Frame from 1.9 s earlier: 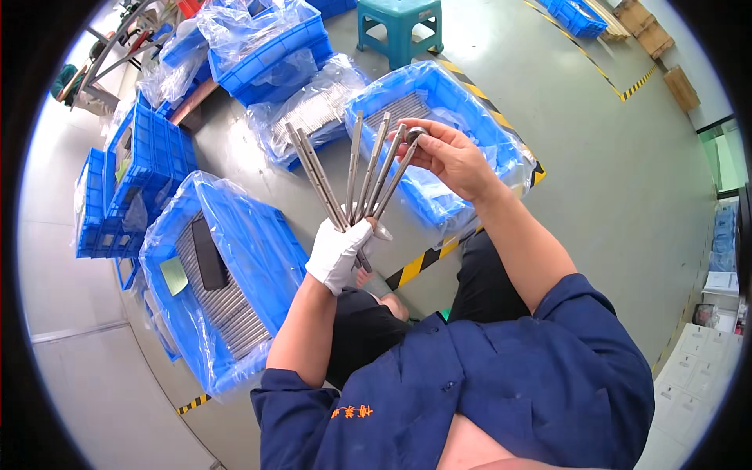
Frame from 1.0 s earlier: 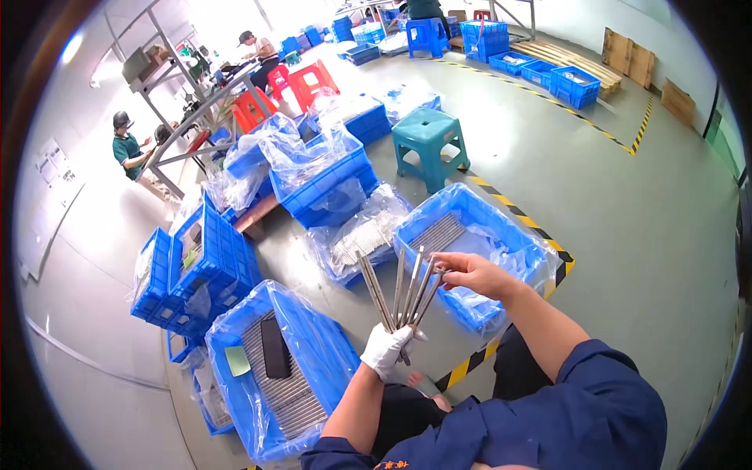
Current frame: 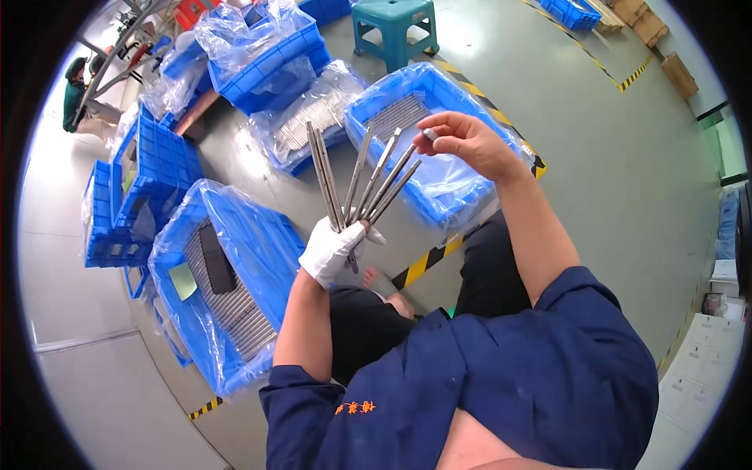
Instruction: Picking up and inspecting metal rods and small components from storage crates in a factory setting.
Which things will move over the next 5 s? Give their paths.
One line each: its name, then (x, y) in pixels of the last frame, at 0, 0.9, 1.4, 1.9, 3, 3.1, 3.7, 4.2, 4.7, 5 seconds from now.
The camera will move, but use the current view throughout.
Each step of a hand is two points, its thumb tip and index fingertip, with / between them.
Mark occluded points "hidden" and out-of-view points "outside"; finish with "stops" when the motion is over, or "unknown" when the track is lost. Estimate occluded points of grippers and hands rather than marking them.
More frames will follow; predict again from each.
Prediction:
bunch of steel rods: (355, 195) (372, 203) (375, 201) (376, 203) (418, 243) (419, 246) (426, 246) stops
small metal ring gauge: (429, 135) (430, 143) (432, 150) (441, 136) (417, 151) (421, 156) (435, 181) (441, 154) (447, 157) (440, 157)
left hand: (365, 224)/(371, 226) (379, 228)/(379, 231) (381, 230)/(381, 230) (382, 230)/(381, 230) (409, 261)/(423, 248) (409, 265)/(427, 256) (419, 270)/(434, 270) (420, 273)/(435, 272) (427, 267)/(437, 270) (420, 272)/(426, 265)
right hand: (433, 144)/(419, 129) (433, 143)/(421, 136) (434, 158)/(423, 143) (439, 146)/(428, 133) (427, 148)/(414, 144) (427, 155)/(411, 150) (437, 189)/(425, 178) (449, 153)/(427, 147) (453, 167)/(434, 153) (448, 171)/(435, 155)

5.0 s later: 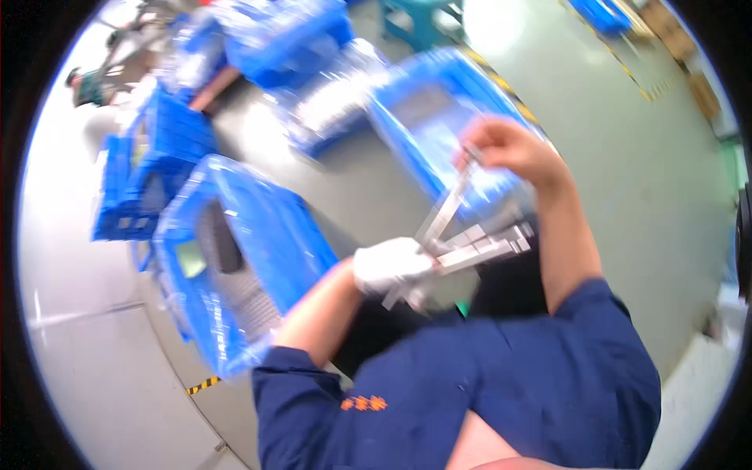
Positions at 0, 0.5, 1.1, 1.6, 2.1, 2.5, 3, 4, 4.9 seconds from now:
bunch of steel rods: (452, 239) (444, 241) (388, 231) (453, 155) (425, 179) (397, 182) (397, 182) (418, 193) (429, 198)
small metal ring gauge: (472, 153) (492, 117) hidden hidden hidden hidden (459, 127) (484, 150) (480, 142)
left hand: (441, 268)/(446, 259) (443, 263)/(449, 262) (399, 236)/(404, 244) (353, 189)/(381, 177) (435, 220)/(458, 230) (407, 212)/(414, 210) (407, 217)/(413, 211) (411, 226)/(407, 230) (418, 231)/(412, 233)
right hand: (479, 168)/(466, 149) (492, 128)/(484, 114) (393, 220)/(373, 208) (420, 162)/(425, 164) (402, 200)/(401, 200) (446, 179)/(425, 166) (468, 125)/(447, 112) (487, 162)/(470, 139) (485, 145)/(471, 134)

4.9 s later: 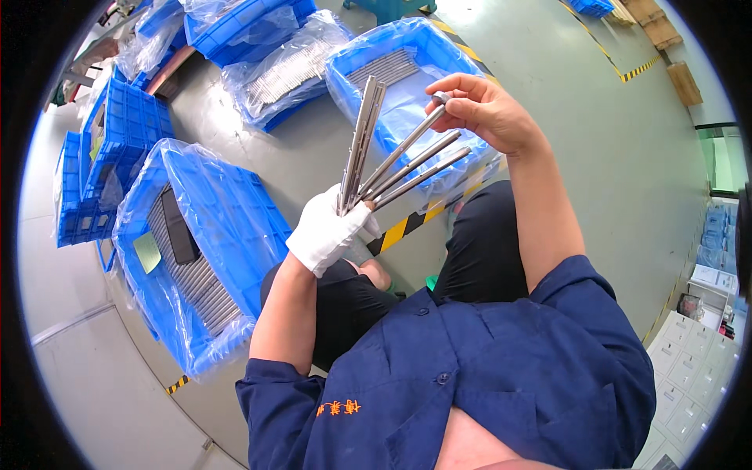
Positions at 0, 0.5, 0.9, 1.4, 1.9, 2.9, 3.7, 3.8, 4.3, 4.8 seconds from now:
bunch of steel rods: (383, 164) (381, 165) (399, 186) (403, 187) (398, 185) (425, 207) (456, 204) (414, 190) (161, 281) (220, 287)
small metal ring gauge: (442, 100) (432, 104) (427, 102) (437, 111) (451, 93) (429, 107) (493, 64) (470, 70) (460, 66) (455, 65)
left hand: (371, 203)/(365, 205) (371, 199)/(368, 191) (384, 218)/(390, 202) (387, 219)/(392, 208) (384, 211)/(385, 219) (408, 239)/(402, 243) (433, 240)/(431, 248) (408, 235)/(414, 253) (174, 310)/(168, 300) (203, 309)/(203, 292)
right hand: (448, 102)/(432, 91) (434, 111)/(423, 97) (435, 105)/(416, 96) (444, 121)/(425, 106) (450, 104)/(434, 90) (439, 106)/(421, 96) (493, 70)/(475, 60) (482, 63)/(464, 57) (470, 61)/(453, 57) (461, 60)/(447, 59)

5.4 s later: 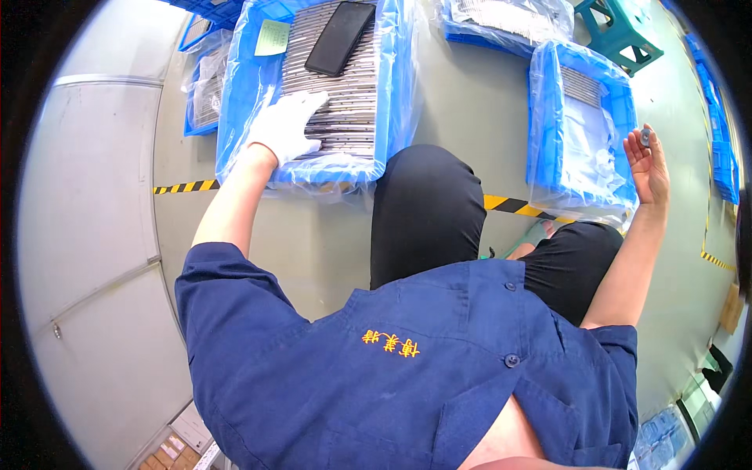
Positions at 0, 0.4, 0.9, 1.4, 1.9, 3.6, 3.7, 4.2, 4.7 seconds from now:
small metal ring gauge: (645, 137) (644, 137) (641, 134) (630, 137) hidden (680, 373) (688, 350) (686, 335) (670, 258)
left hand: (314, 137)/(325, 95) (312, 134)/(324, 108) (315, 136)/(318, 122) (357, 41)/(331, 19) (360, 40)/(329, 20) (568, 110)/(566, 102) (563, 109)/(561, 99) (555, 96)/(559, 77) (553, 98)/(550, 82)
right hand: (653, 137)/(643, 126) (651, 136)/(641, 124) (648, 135)/(639, 122) (638, 136)/(631, 123) unknown

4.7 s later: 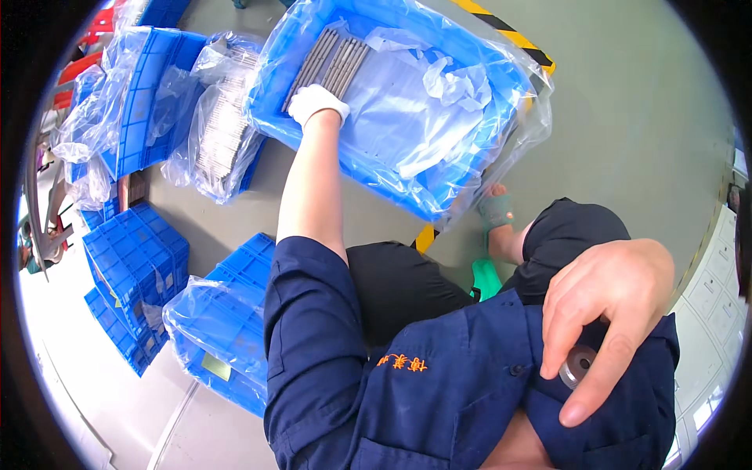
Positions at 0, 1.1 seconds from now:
small metal ring gauge: (579, 367) (561, 350)
left hand: (334, 106)/(313, 97) (320, 81)/(317, 79)
right hand: (590, 371)/(571, 413) (588, 381)/(561, 385)

